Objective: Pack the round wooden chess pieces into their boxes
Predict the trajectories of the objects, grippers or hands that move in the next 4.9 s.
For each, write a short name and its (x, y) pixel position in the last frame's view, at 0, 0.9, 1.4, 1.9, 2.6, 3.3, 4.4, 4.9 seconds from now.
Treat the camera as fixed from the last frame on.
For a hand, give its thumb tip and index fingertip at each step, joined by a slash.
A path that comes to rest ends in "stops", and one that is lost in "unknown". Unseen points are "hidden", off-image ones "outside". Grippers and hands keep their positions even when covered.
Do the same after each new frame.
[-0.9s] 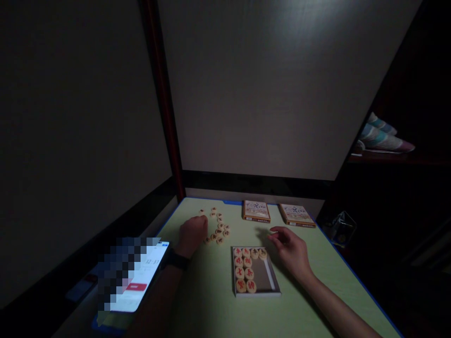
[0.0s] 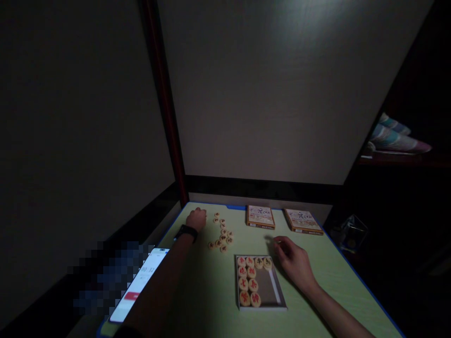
left hand: (204, 216)/(205, 217) (221, 237)/(227, 235) (221, 236)/(225, 232) (266, 252)/(263, 245) (228, 231)/(229, 225) (220, 234)/(220, 232) (213, 240)/(215, 237) (215, 240)/(216, 236)
right hand: (276, 244)/(273, 243) (275, 244)/(272, 242) (275, 244)/(271, 243) (266, 258)/(262, 247) (265, 257)/(260, 246) (278, 247)/(271, 240) (226, 219)/(223, 221) (217, 217)/(218, 212)

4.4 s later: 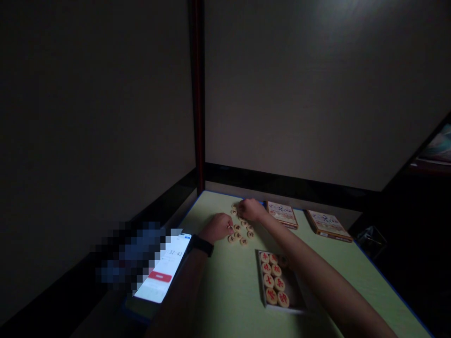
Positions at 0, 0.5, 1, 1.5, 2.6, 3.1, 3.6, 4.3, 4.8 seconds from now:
round wooden chess piece with black character: (236, 206) (235, 202) (233, 200) (273, 228) (295, 283) (289, 280) (287, 275) (283, 272) hidden
round wooden chess piece with black character: hidden hidden hidden (266, 228) (271, 242) (270, 240) (270, 241) (274, 244) (283, 266)
left hand: (230, 231)/(231, 228) (232, 231)/(233, 228) (231, 220)/(234, 224) (268, 225)/(269, 227) (277, 252)/(273, 239) (278, 252)/(273, 239) (277, 252)/(273, 239) (279, 258)/(276, 242) (284, 279)/(281, 268)
right hand: (243, 212)/(240, 213) (233, 209)/(234, 204) (233, 207)/(231, 201) (267, 232)/(264, 221) (299, 284)/(285, 286) (297, 284)/(282, 281) (298, 282)/(289, 277) (293, 266)/(282, 257) (285, 272)/(276, 264)

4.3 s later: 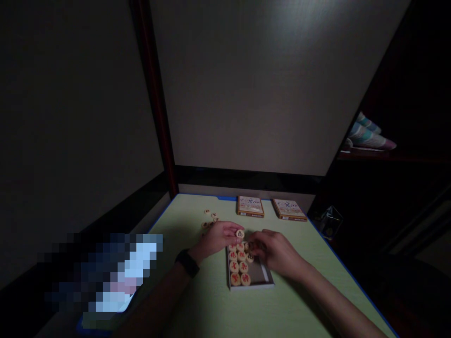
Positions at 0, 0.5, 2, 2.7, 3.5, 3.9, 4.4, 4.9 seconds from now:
round wooden chess piece with black character: (240, 234) (247, 252) (250, 254) stops
round wooden chess piece with black character: hidden hidden (205, 224) hidden hidden (208, 220) (210, 220) (243, 235)
round wooden chess piece with black character: hidden hidden (211, 222) (211, 222) (211, 222) (212, 223) (212, 223) (223, 226)
left hand: (244, 244)/(243, 232) (248, 263)/(247, 254) (203, 210)/(204, 209) (205, 226)/(207, 227) (212, 223)/(214, 224) (213, 223)/(211, 221) (209, 226)/(211, 221) (248, 242)/(246, 230)
right hand: (257, 250)/(248, 244) (248, 256)/(241, 251) (254, 263)/(244, 253) (257, 231)/(254, 231) (256, 235)/(252, 236) (256, 235)/(251, 235) (256, 237)/(252, 239) (246, 247)/(240, 235)

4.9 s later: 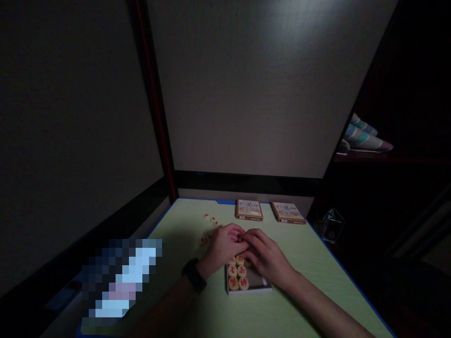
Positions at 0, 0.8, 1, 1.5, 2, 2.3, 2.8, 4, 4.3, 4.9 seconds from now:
round wooden chess piece with black character: (241, 238) (257, 261) (257, 262) (257, 261) (256, 260) hidden hidden hidden hidden hidden
round wooden chess piece with black character: (222, 230) (242, 235) (242, 236) (242, 237) (242, 240) (246, 243) (256, 253) (256, 255) stops
left hand: (247, 246)/(245, 234) (245, 239)/(243, 234) (246, 241)/(245, 237) (248, 242)/(246, 238) (246, 247)/(244, 240) (249, 252)/(248, 240) (248, 242)/(248, 241) (224, 224)/(226, 222) (202, 239)/(203, 229) (203, 221)/(207, 213)
right hand: (245, 251)/(238, 238) (263, 275)/(260, 271) (265, 277)/(260, 272) (263, 267)/(258, 264) (264, 264)/(258, 263) (255, 253)/(242, 242) (260, 254)/(262, 262) (262, 263)/(257, 257) (267, 259)/(258, 254) (266, 242)/(259, 237)

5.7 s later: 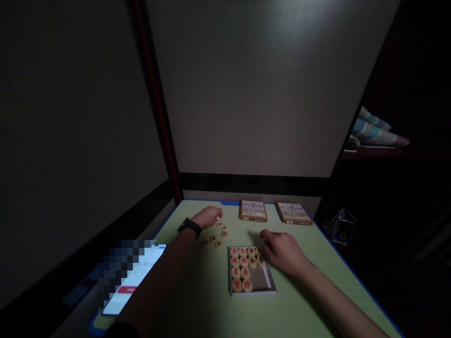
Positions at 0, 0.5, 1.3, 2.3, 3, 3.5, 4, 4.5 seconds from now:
round wooden chess piece with black character: (216, 215) (215, 212) (256, 239) (258, 277) (253, 273) stops
round wooden chess piece with black character: (218, 218) (217, 213) (244, 230) (238, 231) (238, 232) (244, 239) (251, 257) (250, 251)
left hand: (215, 219)/(222, 219) (215, 217)/(219, 217) (251, 238)/(247, 233) (241, 237)/(242, 230) (242, 238)/(243, 229) (247, 248)/(246, 238) (254, 268)/(254, 254) (254, 261)/(249, 249)
right hand: (267, 245)/(262, 240) (267, 245)/(261, 241) (255, 244)/(250, 238) (264, 287)/(261, 283) (267, 276)/(256, 271) (258, 252)/(248, 245) (251, 263)/(242, 253) (250, 258)/(246, 248)

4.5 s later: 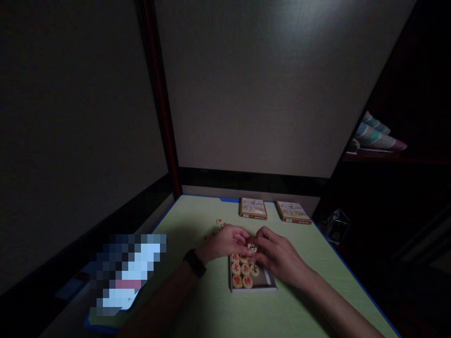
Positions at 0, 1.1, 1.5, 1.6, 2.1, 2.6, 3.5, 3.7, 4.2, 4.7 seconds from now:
round wooden chess piece with black character: (252, 248) (256, 269) stops
round wooden chess piece: (218, 221) (218, 221) (218, 221) (218, 221) (218, 221) (220, 221) (224, 223) (224, 222) (222, 222) (249, 242)
left hand: (256, 258)/(249, 246) (245, 228)/(242, 225) (228, 213)/(228, 213) (220, 212)/(221, 213) (217, 224)/(220, 220) (217, 224)/(223, 223) (225, 225)/(225, 224) (224, 227)/(223, 224) (222, 225)/(225, 222) (256, 249)/(255, 233)
right hand: (251, 255)/(247, 245) (265, 276)/(258, 276) (264, 273)/(254, 269) (263, 275)/(253, 268) (262, 238)/(263, 242) (262, 237)/(261, 242) (261, 240)/(259, 245) (260, 240)/(259, 246) (260, 240)/(259, 246) (250, 251)/(244, 239)

